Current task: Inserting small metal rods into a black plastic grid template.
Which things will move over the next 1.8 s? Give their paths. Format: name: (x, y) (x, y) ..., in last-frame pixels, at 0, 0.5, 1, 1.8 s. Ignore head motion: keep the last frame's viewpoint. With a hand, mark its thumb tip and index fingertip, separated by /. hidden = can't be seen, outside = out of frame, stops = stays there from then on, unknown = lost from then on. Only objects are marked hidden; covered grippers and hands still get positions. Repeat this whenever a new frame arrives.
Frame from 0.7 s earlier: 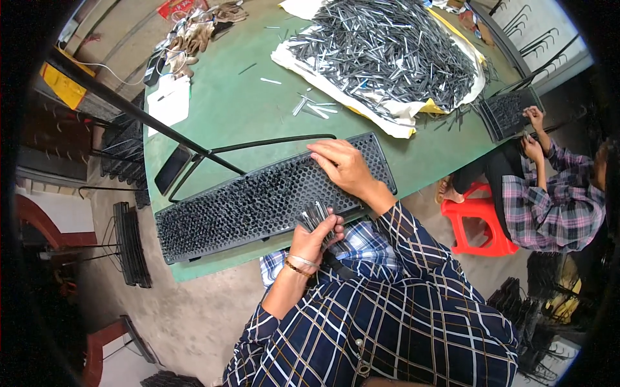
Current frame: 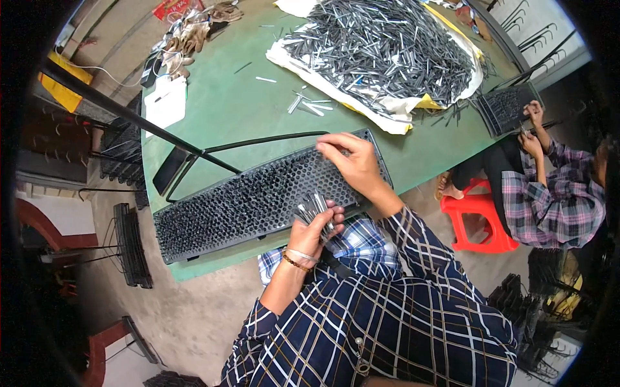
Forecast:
bunch of small metal rods: (314, 211) (320, 216) (317, 209) (332, 210)
left hand: (329, 209)/(332, 205) (335, 214)/(340, 211) (331, 206)/(337, 202) (346, 212)/(346, 207)
right hand: (324, 150)/(322, 144) (307, 157)/(306, 149) (322, 185)/(320, 186) (444, 150)/(438, 137)

